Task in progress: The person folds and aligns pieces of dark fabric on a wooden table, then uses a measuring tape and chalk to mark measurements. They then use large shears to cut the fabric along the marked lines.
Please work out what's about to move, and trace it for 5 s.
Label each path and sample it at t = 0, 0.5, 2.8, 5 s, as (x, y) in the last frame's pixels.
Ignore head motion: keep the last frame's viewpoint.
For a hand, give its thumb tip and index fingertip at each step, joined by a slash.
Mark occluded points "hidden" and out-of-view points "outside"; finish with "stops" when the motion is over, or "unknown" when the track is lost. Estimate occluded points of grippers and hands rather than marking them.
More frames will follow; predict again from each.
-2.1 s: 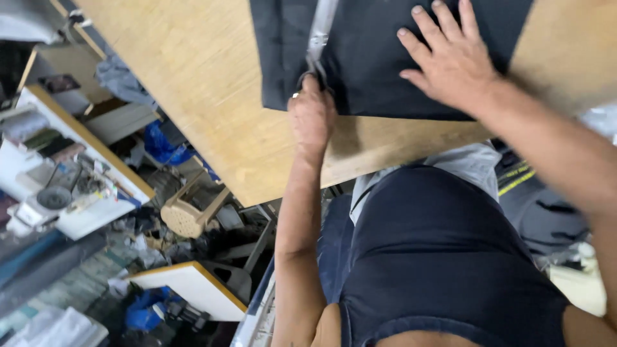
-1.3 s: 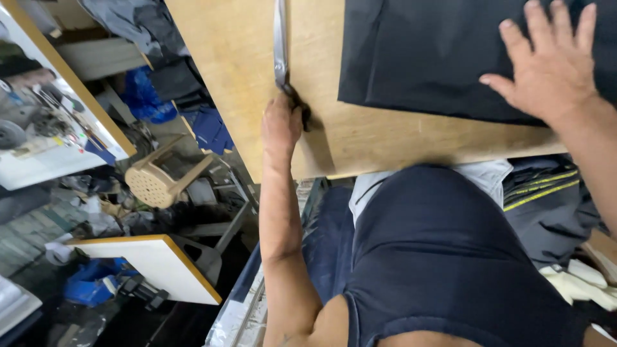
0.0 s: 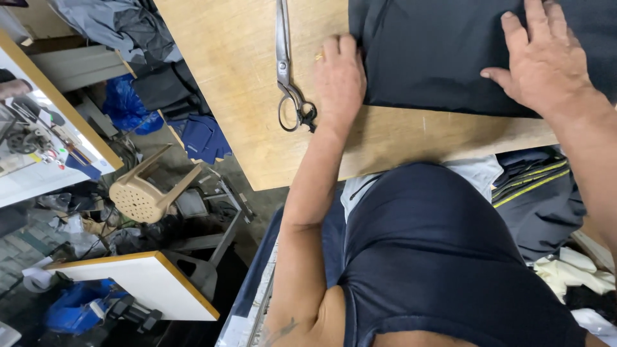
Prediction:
large metal shears: (284, 73) (284, 73) (421, 179) (375, 111)
dark folded fabric piece: (458, 53) (454, 58) (509, 57) (509, 57)
left hand: (356, 52)/(348, 45) (355, 51)/(361, 48) (424, 220)/(416, 217) (492, 111)/(484, 98)
right hand: (488, 74)/(510, 14) (487, 73)/(510, 15) (475, 59)/(509, 11) outside

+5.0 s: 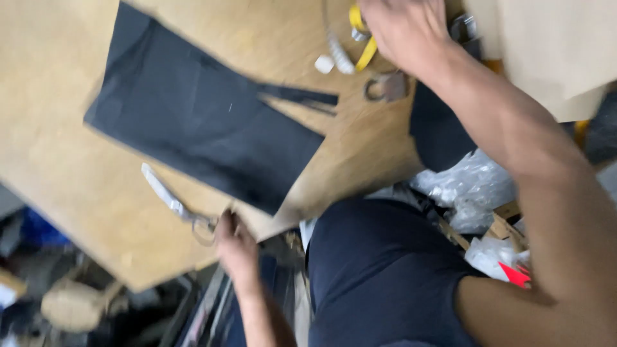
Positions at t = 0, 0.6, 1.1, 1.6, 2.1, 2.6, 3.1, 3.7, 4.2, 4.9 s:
large metal shears: (183, 211) (183, 211) (183, 211) (183, 211) (183, 211) (183, 211) (183, 211) (183, 211) (199, 231) (285, 243)
yellow measuring tape: (357, 39) (357, 95) (358, 89) (361, 114) (316, 171) (312, 137) (310, 137) (312, 152) stops
left hand: (237, 214)/(234, 204) (344, 126)/(343, 117) (363, 132)/(355, 115) (372, 156)/(360, 146) (305, 211)/(304, 196) (281, 188)/(282, 197) (281, 185)/(282, 194) (223, 226)/(213, 228) (223, 238)/(222, 235) (317, 262)/(317, 256)
right hand: (372, 27)/(363, 29) (354, 158)/(349, 147) (405, 64)/(411, 65) (382, 127)/(374, 121) (321, 167)/(326, 168) (321, 121)/(335, 115) (325, 120)/(335, 107) (296, 198)/(275, 192) (286, 204)/(267, 197) (295, 200)/(273, 194)

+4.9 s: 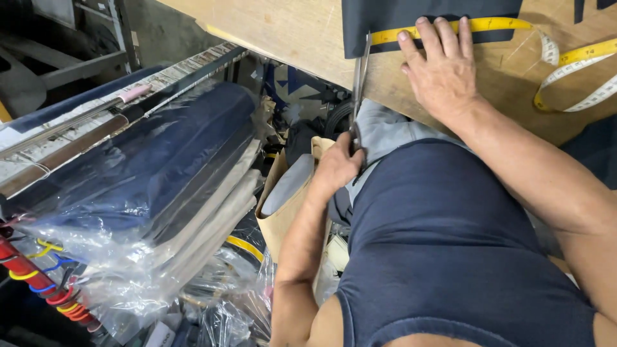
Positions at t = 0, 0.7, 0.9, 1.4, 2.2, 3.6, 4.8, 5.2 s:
large metal shears: (358, 101) (366, 71) (365, 70) (364, 26) outside outside outside outside
left hand: (362, 150)/(357, 143) (374, 124)/(378, 115) (375, 120)/(378, 115) (379, 79)/(376, 87) (373, 48)/(375, 48) outside outside outside
right hand: (403, 68)/(402, 35) (403, 69)/(403, 34) (404, 64)/(403, 31) (404, 65)/(400, 29) (400, 60)/(401, 28) outside outside outside

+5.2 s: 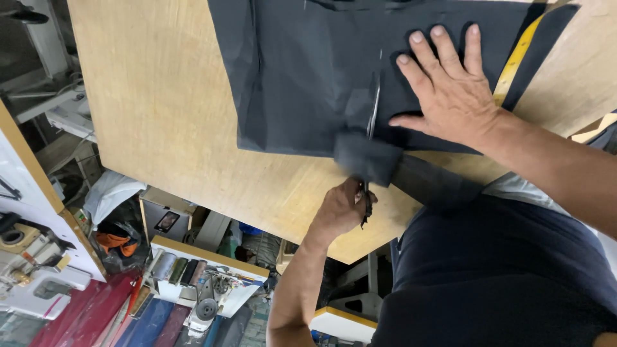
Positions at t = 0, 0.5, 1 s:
large metal shears: (369, 140) (366, 130) (371, 103)
left hand: (362, 196)/(369, 192) (355, 178)/(360, 179) (368, 157)/(374, 156)
right hand: (394, 124)/(400, 56) (409, 120)/(405, 54) (405, 118)/(405, 49)

